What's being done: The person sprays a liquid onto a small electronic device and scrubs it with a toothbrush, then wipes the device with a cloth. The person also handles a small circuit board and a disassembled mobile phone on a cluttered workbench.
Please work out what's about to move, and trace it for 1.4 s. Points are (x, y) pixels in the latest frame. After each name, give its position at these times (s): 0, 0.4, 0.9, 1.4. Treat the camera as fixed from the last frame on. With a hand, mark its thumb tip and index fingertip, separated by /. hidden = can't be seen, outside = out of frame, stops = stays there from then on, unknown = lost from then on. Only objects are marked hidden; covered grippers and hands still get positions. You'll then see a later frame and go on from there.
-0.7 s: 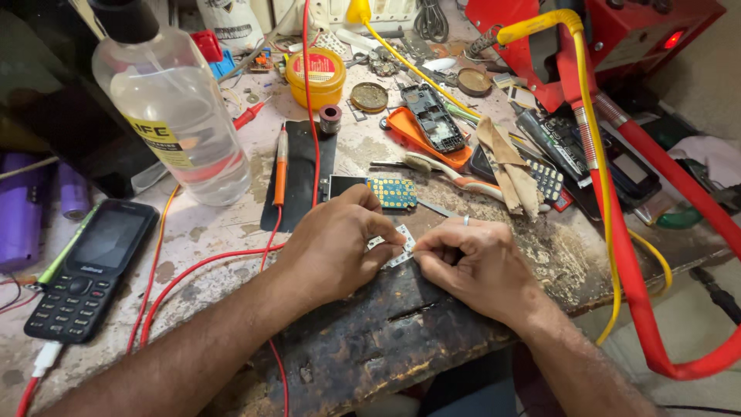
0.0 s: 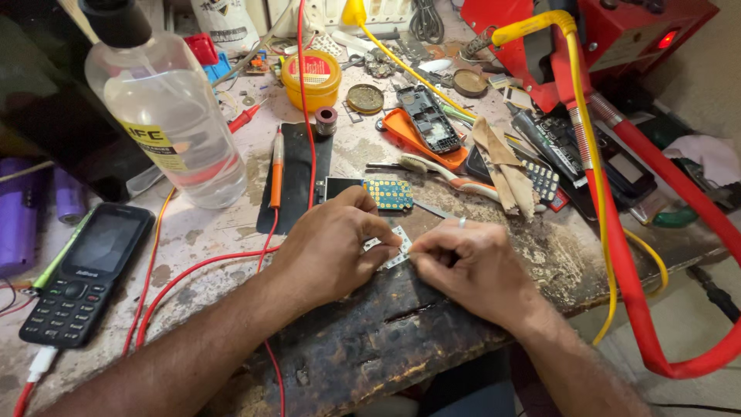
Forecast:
right hand: (419, 259)/(419, 248) (436, 239)/(435, 233) (431, 237)/(432, 230) (419, 235)/(422, 229)

